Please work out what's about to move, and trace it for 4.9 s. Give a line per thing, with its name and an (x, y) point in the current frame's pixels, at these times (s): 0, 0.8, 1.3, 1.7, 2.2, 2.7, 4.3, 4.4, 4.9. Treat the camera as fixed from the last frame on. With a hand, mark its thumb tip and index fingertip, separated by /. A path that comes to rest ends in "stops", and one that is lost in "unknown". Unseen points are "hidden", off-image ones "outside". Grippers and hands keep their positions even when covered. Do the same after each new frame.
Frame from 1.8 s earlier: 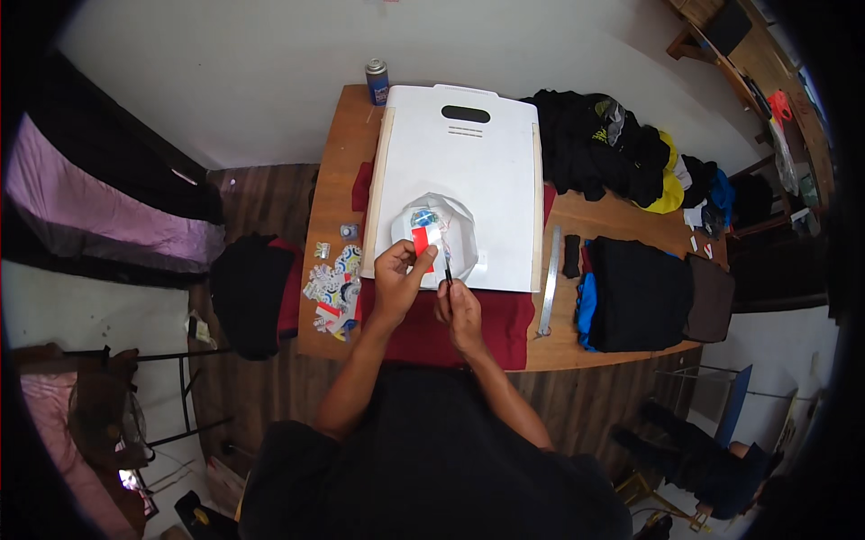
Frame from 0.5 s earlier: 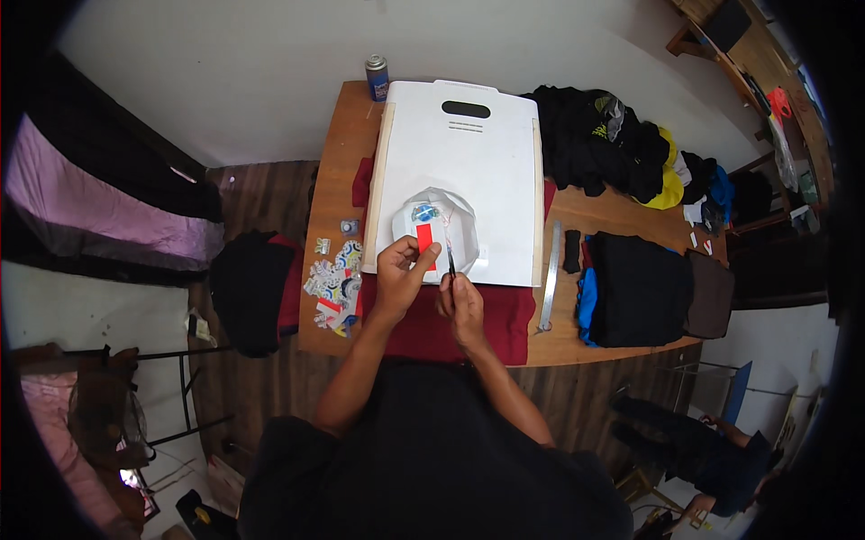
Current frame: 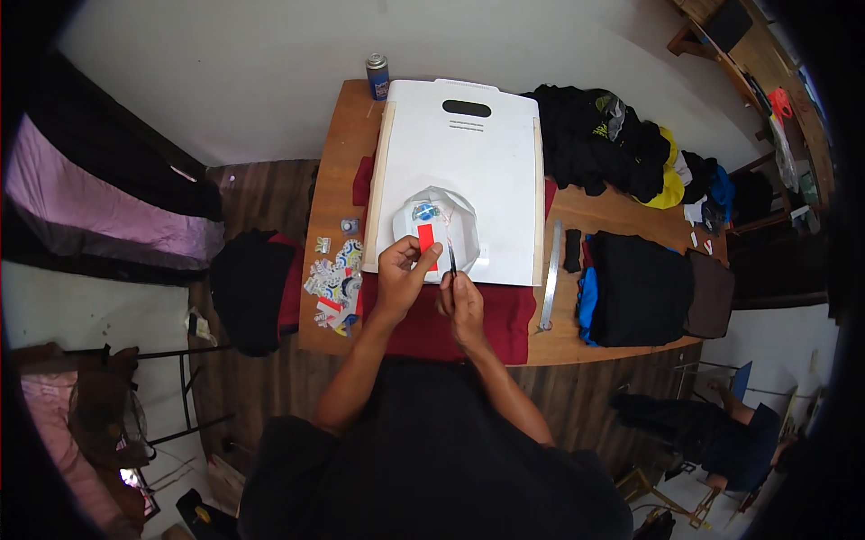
red and white flag sticker: (434, 244) (437, 251) (441, 254) (442, 256) (443, 257) (443, 260) (443, 265) stops
left hand: (432, 242)/(430, 248) (434, 249)/(432, 253) (438, 253)/(436, 258) (436, 249)/(434, 258) (437, 253)/(431, 262) (436, 256)/(431, 266) (437, 261)/(432, 271) stops

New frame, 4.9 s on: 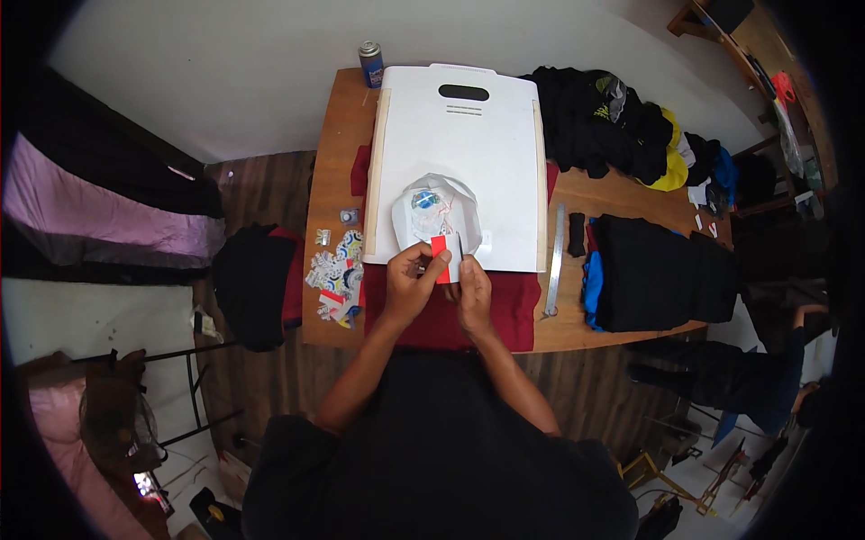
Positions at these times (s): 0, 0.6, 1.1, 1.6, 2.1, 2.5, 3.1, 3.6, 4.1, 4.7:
red and white flag sticker: (446, 255) (436, 245) (435, 244) (432, 242) (437, 242) (438, 240) (432, 231) stops
left hand: (440, 250)/(434, 261) (430, 242)/(428, 251) (429, 239)/(428, 247) (426, 238)/(424, 249) (431, 243)/(430, 235) (429, 246)/(427, 226) (423, 239)/(419, 212) (421, 238)/(415, 208) (425, 241)/(417, 211) (427, 244)/(421, 212)

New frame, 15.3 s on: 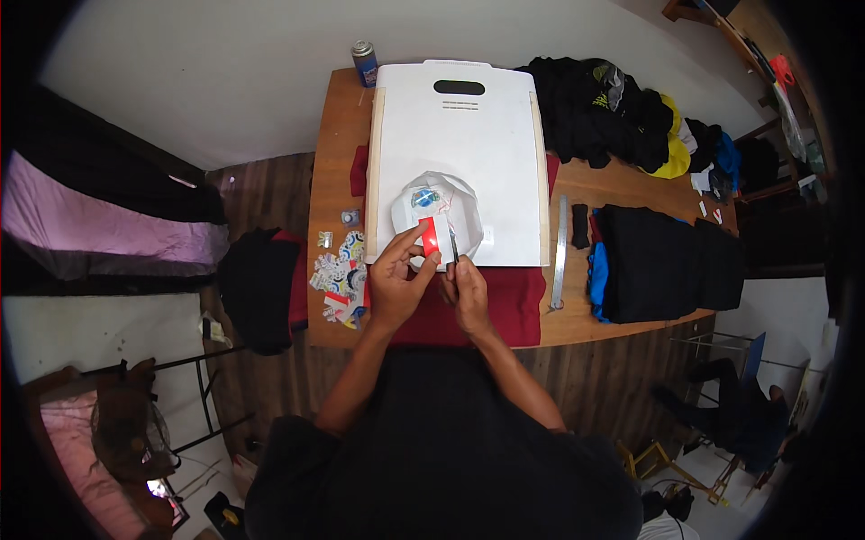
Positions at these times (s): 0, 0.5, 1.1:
right hand: (459, 258)/(445, 275) (459, 256)/(446, 274) (453, 255)/(446, 257)

